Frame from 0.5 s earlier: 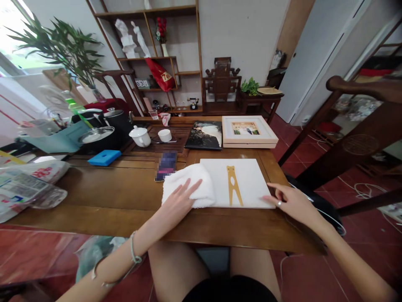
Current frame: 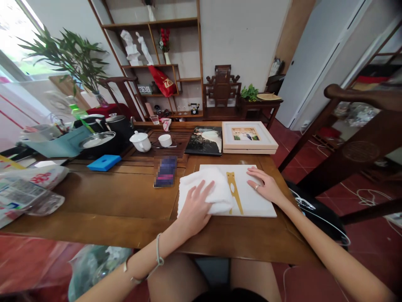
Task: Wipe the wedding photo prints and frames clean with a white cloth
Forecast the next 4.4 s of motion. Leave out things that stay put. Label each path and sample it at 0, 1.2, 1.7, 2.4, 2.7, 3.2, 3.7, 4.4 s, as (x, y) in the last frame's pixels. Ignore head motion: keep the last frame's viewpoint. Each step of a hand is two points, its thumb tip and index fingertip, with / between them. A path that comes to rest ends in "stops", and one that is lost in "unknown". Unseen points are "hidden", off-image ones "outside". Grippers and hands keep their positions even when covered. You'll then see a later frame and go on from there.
white cloth: (205, 192) (203, 166) (205, 203) (207, 205) (207, 170) (214, 203) (221, 177) (231, 171)
left hand: (207, 208)/(210, 206) (209, 180)/(212, 177) (208, 222)/(216, 216) (207, 225)/(214, 222) (212, 184)/(213, 182) (218, 227)/(219, 223) (229, 194)/(229, 190) (242, 186)/(241, 181)
right hand: (248, 179)/(246, 173) (247, 181)/(244, 171) (248, 181)/(244, 172) (247, 181)/(243, 172) (248, 181)/(243, 172) (251, 178)/(246, 170) (251, 178)/(247, 170) (257, 178)/(247, 169)

